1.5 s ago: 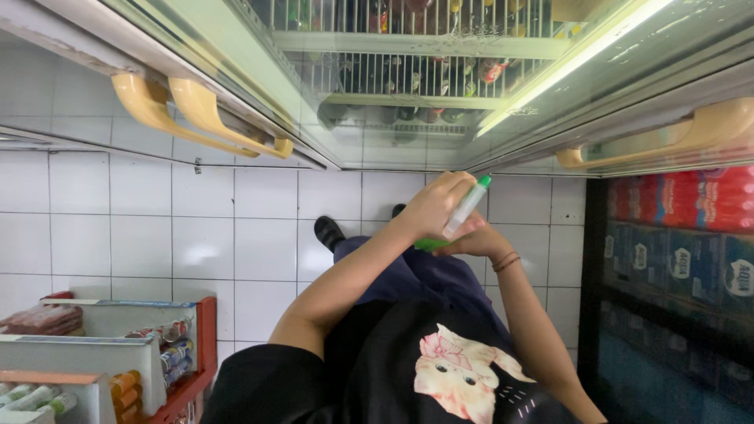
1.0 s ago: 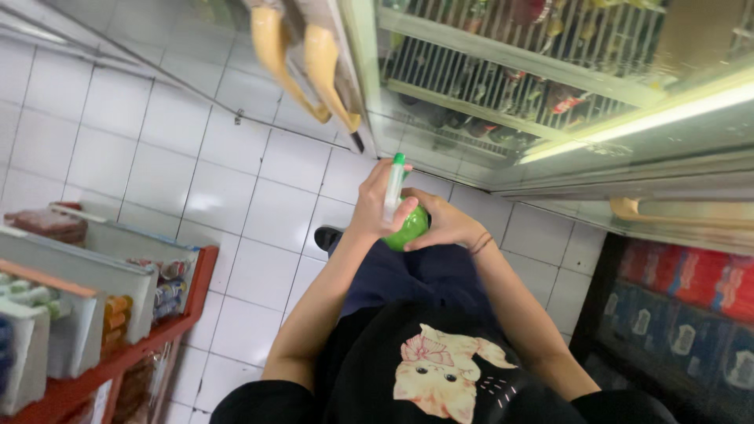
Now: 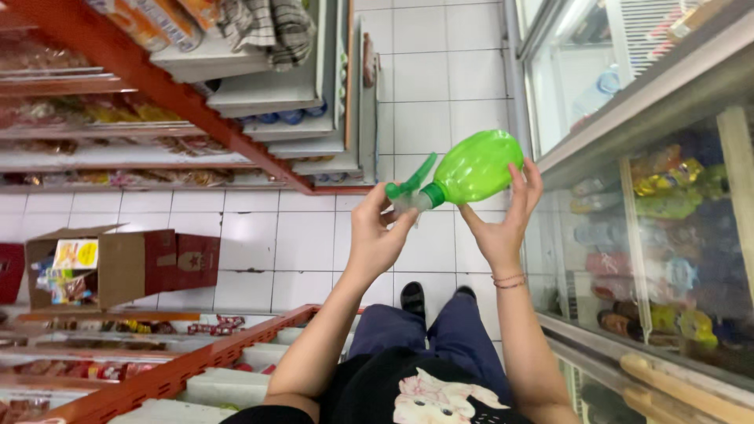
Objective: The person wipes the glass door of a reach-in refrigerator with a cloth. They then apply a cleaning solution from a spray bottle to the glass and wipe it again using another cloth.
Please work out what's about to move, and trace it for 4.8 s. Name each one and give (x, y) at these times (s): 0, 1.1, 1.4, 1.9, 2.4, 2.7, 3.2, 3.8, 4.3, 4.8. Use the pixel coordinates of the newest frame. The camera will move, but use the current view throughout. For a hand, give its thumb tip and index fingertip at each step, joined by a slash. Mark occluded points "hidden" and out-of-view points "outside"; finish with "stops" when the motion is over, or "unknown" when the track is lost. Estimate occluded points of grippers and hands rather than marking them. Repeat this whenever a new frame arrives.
green spray bottle: (465, 172) (293, 93) (293, 95) (293, 94) (288, 96) (284, 93) (274, 88) (260, 77) stops
beige cloth: hidden outside outside outside outside outside outside outside outside (350, 42)
left hand: (413, 207)/(407, 187) (300, 121)/(300, 121) (295, 112)/(301, 118) (296, 107)/(302, 109) (292, 113)/(298, 115) (284, 109)/(289, 114) (268, 93)/(279, 104) (221, 62)/(201, 56) outside outside
right hand: (459, 201)/(509, 162) (335, 87)/(329, 72) (325, 81)/(319, 69) (314, 86)/(310, 74) (314, 86)/(311, 75) (314, 86)/(311, 76) (313, 89)/(310, 80) outside outside outside

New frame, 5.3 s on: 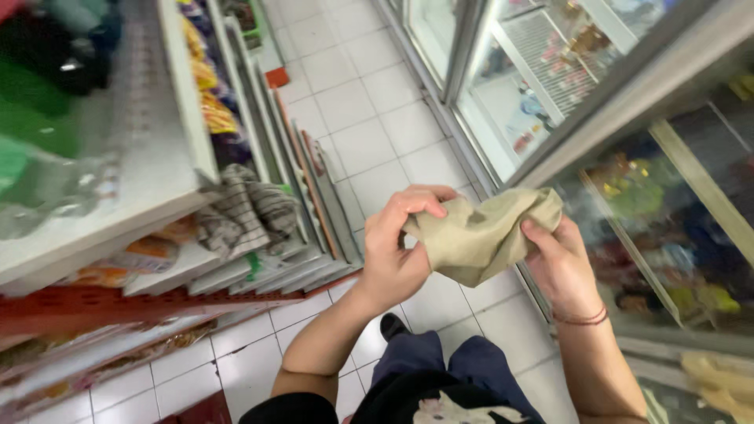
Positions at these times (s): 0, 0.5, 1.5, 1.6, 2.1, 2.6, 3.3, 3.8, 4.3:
beige cloth: (485, 233) outside outside outside outside outside outside outside outside
left hand: (454, 230)/(441, 210) outside outside outside outside outside outside outside unknown
right hand: (532, 224)/(520, 207) outside outside outside outside outside outside unknown

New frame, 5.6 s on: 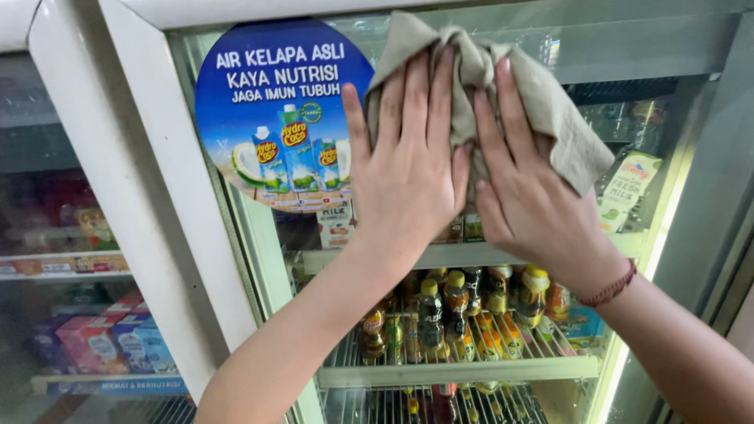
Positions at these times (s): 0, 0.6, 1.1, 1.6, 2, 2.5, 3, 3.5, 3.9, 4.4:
beige cloth: (489, 88) (642, 58) outside (736, 231) (632, 186) (525, 298) (448, 176) (413, 154) (290, 248) (369, 214)
left hand: (461, 146)/(437, 62) (592, 111)/(585, 23) (733, 164)/outside (688, 281)/(711, 236) (587, 232)/(588, 186) (503, 323)/(499, 280) (415, 251)/(406, 196) (298, 182)/(291, 142) (260, 280)/(247, 237) (251, 250)/(233, 226)
right hand: (486, 173)/(488, 87) (621, 140)/(655, 38) (732, 190)/outside (693, 298)/(720, 244) (602, 250)/(618, 192) (499, 338)/(513, 286) (428, 257)/(446, 200) (335, 193)/(330, 134) (271, 298)/(267, 237) (281, 263)/(280, 227)

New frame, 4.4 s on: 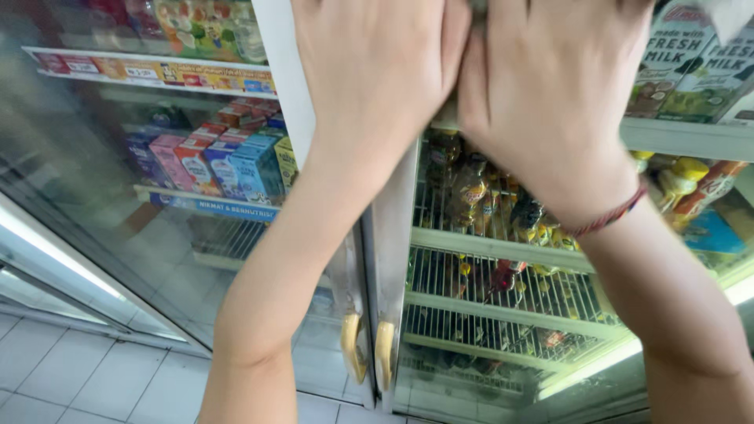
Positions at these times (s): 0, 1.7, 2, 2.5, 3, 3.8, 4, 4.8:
beige cloth: (719, 18) (624, 225) (532, 339) outside (687, 351) (700, 385) outside (605, 356)
left hand: (434, 68)/(420, 23) (570, 247)/(570, 228) (525, 347)/(524, 334) (703, 274)/(709, 248) (681, 360)/(678, 345) (683, 404)/(685, 383) outside (587, 368)/(579, 347)
right hand: (486, 94)/(498, 34) (587, 266)/(633, 233) (531, 354)/(531, 336) (693, 286)/(745, 250) (686, 364)/(682, 346) (698, 413)/(692, 384) outside (604, 373)/(591, 350)

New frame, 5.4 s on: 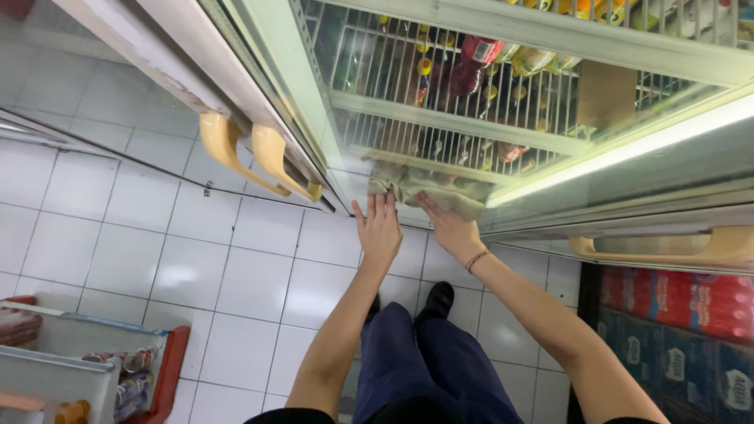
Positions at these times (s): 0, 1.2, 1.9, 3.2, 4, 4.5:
beige cloth: (422, 193) (392, 181) (480, 207) (556, 236) (499, 225) (483, 200)
left hand: (397, 209)/(392, 188) (386, 194)/(363, 172) (450, 196)/(446, 179) (543, 216)/(552, 209) (485, 234)/(497, 231) (469, 214)/(470, 203)
right hand: (439, 218)/(422, 192) (387, 190)/(385, 176) (455, 201)/(460, 186) (527, 213)/(559, 220) (473, 225)/(495, 222) (470, 206)/(483, 197)

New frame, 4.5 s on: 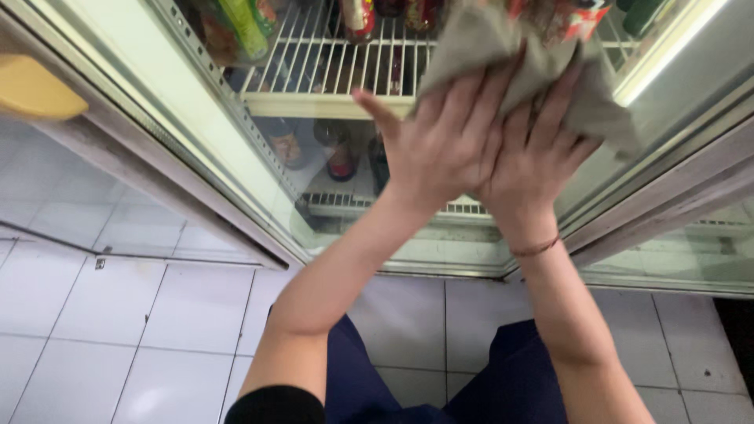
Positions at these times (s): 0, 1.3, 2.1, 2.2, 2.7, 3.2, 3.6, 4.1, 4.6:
beige cloth: (530, 77) (282, 120) (327, 263) (332, 255) (384, 193) (375, 171) (444, 247) (525, 179) (460, 245)
left hand: (499, 113)/(494, 65) (224, 122)/(183, 95) (327, 259)/(296, 255) (327, 249)/(293, 248) (409, 220)/(417, 211) (412, 204)/(388, 190) (457, 264)/(472, 249) (546, 214)/(557, 187) (461, 253)/(479, 244)
right hand: (496, 134)/(526, 95) (274, 156)/(273, 112) (335, 280)/(326, 257) (346, 270)/(334, 249) (434, 261)/(429, 245) (480, 275)/(477, 263) (513, 285)/(510, 270) (554, 287)/(552, 274) (554, 304)/(552, 291)

